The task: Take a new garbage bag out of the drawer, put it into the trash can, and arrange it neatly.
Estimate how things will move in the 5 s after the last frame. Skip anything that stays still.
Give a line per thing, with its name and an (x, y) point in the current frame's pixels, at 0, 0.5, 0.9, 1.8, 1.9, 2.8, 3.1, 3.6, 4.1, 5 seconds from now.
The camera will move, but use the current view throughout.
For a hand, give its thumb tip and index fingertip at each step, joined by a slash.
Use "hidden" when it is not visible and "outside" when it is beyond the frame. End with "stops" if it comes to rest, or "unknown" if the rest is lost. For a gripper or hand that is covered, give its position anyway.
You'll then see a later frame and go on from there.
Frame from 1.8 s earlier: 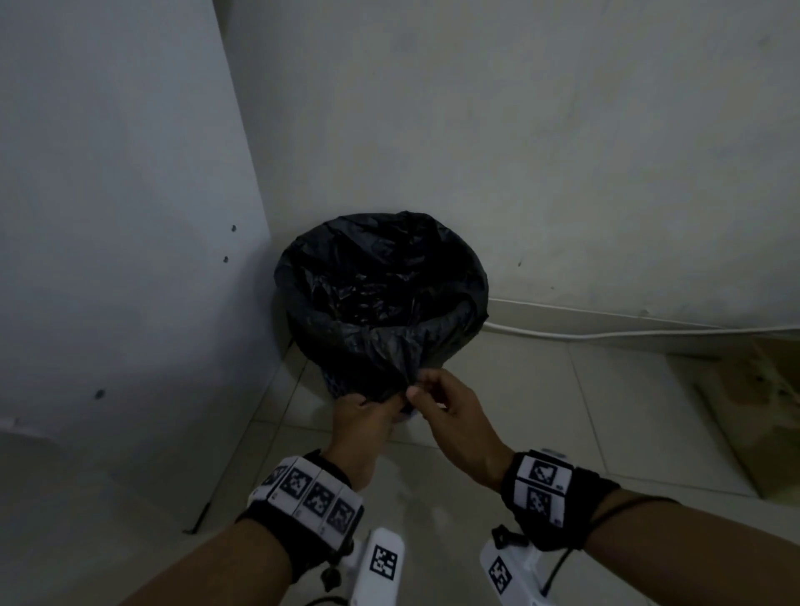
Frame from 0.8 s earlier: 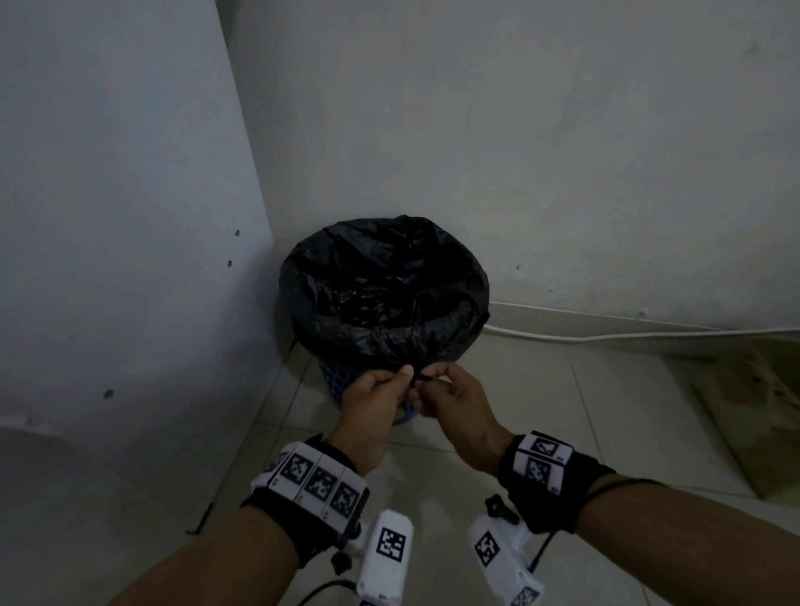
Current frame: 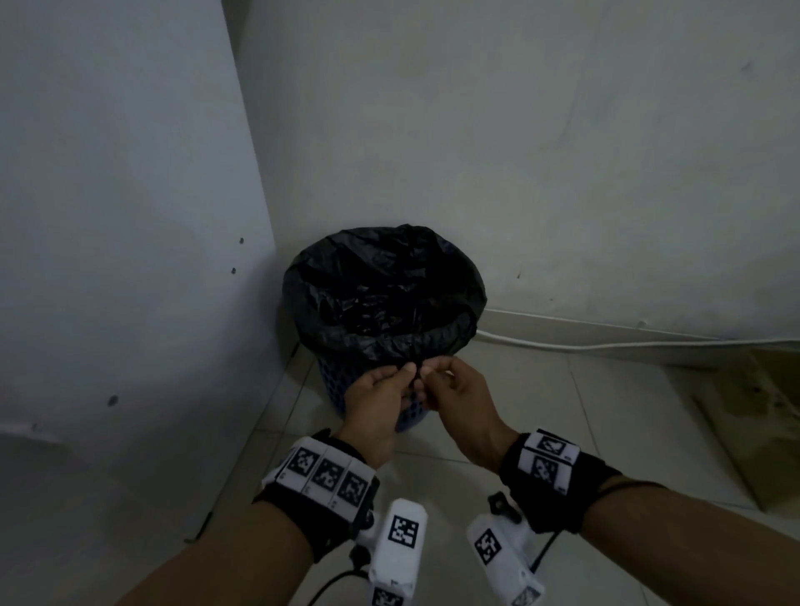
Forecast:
black garbage bag: (384, 297) (386, 291) (385, 288) (387, 283) (382, 280) (367, 273) (367, 274) (366, 277) (371, 280) (370, 283)
blue perforated trash can: (356, 370) (356, 370) (356, 370) (402, 370) (401, 379) (388, 360) (390, 357) (386, 362) (391, 364) (396, 370)
left hand: (409, 367)/(406, 373) (403, 354)/(396, 333) (397, 347)/(400, 337) (379, 324)/(385, 337) (388, 321)/(392, 333) (376, 315)/(381, 325) (370, 323)/(378, 325) (352, 322)/(355, 328) (363, 328)/(360, 332) (364, 328)/(358, 328)
right hand: (426, 369)/(422, 374) (434, 355)/(426, 374) (429, 356)/(435, 356) (410, 331)/(405, 339) (400, 331)/(391, 337) (413, 322)/(398, 324) (437, 322)/(414, 324) (437, 318)/(424, 330) (446, 309)/(458, 323) (424, 341)/(421, 338)

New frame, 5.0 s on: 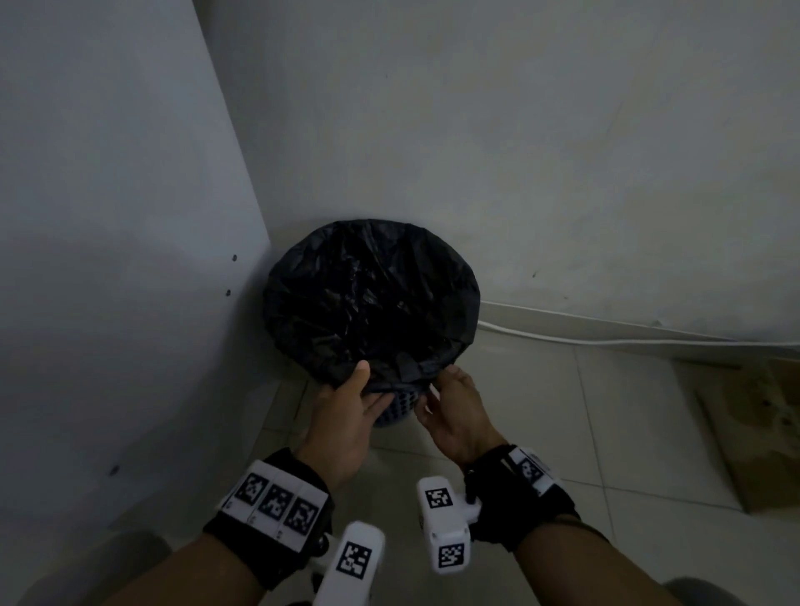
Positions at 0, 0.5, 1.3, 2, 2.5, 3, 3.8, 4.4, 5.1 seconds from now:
black garbage bag: (371, 305) (369, 303) (374, 307) (373, 310) (382, 310) (376, 311) (434, 339) (432, 357) (399, 323)
blue perforated trash can: (399, 405) (393, 404) (396, 406) (395, 412) (388, 413) (369, 413) (420, 443) (416, 458) (359, 424)
left hand: (365, 362)/(359, 352) (358, 354)/(353, 344) (377, 366)/(341, 353) (383, 372)/(340, 357) (376, 365)/(328, 353) (354, 347)/(327, 342) (366, 382)/(353, 341) (359, 388)/(347, 339) (344, 346)/(316, 305)
right hand: (428, 369)/(426, 364) (417, 380)/(411, 371) (439, 389)/(429, 389) (422, 387)/(408, 375) (419, 361)/(406, 366) (397, 373)/(399, 362) (385, 398)/(379, 382) (407, 435)/(412, 395) (378, 411)/(368, 386)

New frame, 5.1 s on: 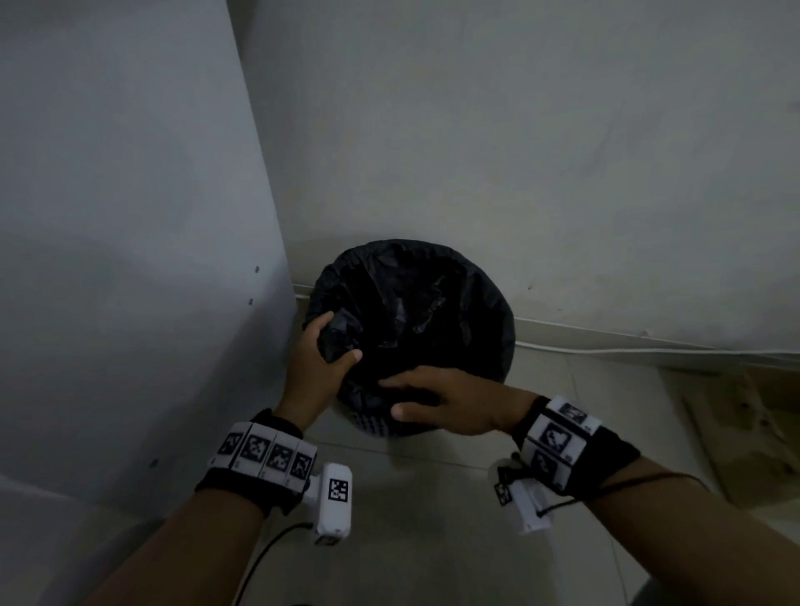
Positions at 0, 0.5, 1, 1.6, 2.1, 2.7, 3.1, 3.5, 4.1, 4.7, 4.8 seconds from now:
black garbage bag: (410, 327) (393, 320) (391, 315) (390, 316) (387, 319) (386, 315) (386, 314) (387, 312) (380, 310) (383, 314) (386, 315)
blue perforated trash can: (372, 422) (386, 414) (401, 411) (406, 410) (401, 409) stops
left hand: (358, 349)/(332, 312) (339, 331)/(295, 312) (376, 365)/(370, 361) (377, 363)/(380, 358) (398, 377)/(406, 372) (383, 368)/(387, 360) (390, 372)/(392, 363) (377, 383)/(386, 372) (387, 360)/(389, 355) (379, 369)/(379, 362) (378, 369)/(379, 362)
right hand: (394, 406)/(382, 385) (432, 397)/(425, 379) (431, 384)/(448, 355) (454, 357)/(436, 351) (428, 371)/(406, 369) (446, 365)/(420, 360) (442, 373)/(422, 366) (428, 378)/(411, 371) (413, 379)/(410, 374) (418, 382)/(418, 379) (426, 387)/(424, 381)

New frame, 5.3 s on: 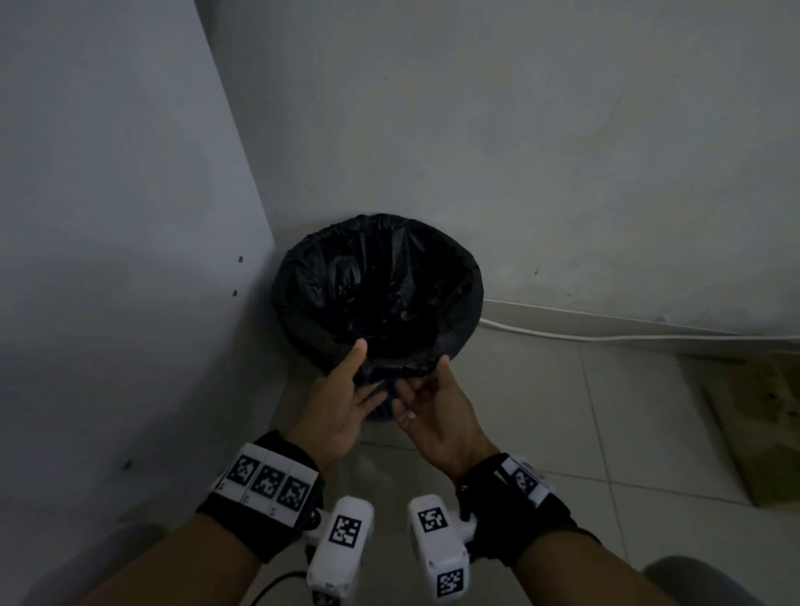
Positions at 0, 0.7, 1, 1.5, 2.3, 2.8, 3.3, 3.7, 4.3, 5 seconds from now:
black garbage bag: (378, 297) (372, 301) (379, 301) (364, 303) (352, 302) (358, 297) (447, 338) (451, 357) (473, 342) (434, 319)
blue perforated trash can: (385, 400) (396, 402) (396, 402) (385, 403) (376, 402) (366, 398) (434, 436) (434, 457) (440, 472) (426, 408)
left hand: (365, 346)/(370, 342) (346, 355)/(346, 350) (347, 354)/(330, 344) (380, 379)/(385, 366) (353, 353)/(329, 360) (335, 340)/(308, 323) (371, 381)/(367, 335) (371, 390)/(366, 341) (376, 394)/(383, 339) (369, 344)/(361, 295)
right hand: (441, 356)/(406, 357) (435, 365)/(432, 365) (448, 343)/(431, 354) (419, 367)/(407, 366) (415, 347)/(391, 350) (400, 357)/(395, 374) (421, 410)/(418, 394) (441, 437)/(443, 408) (383, 425)/(380, 361) (437, 343)/(445, 354)

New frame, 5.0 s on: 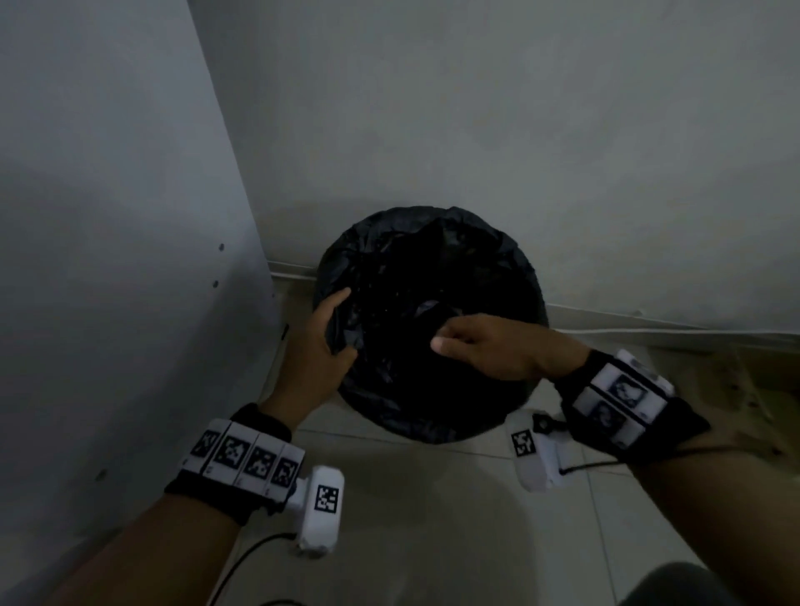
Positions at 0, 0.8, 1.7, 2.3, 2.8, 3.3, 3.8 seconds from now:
black garbage bag: (428, 315) (413, 323) (386, 309) (367, 306) (359, 307) (356, 314) (344, 296)
blue perforated trash can: (419, 406) (386, 427) (398, 414) (411, 403) (405, 406) (379, 421) (371, 403)
left hand: (360, 341)/(352, 289) (337, 352)/(298, 322) (350, 364)/(353, 358) (376, 368)/(372, 361) (361, 369)/(358, 362) (336, 375)/(309, 371) (339, 370)/(301, 355)
right hand: (431, 340)/(438, 351) (433, 380)/(420, 392) (453, 349)/(433, 360) (444, 332)/(440, 344) (438, 328)/(427, 343) (422, 351)/(429, 363) (423, 331)/(432, 344)

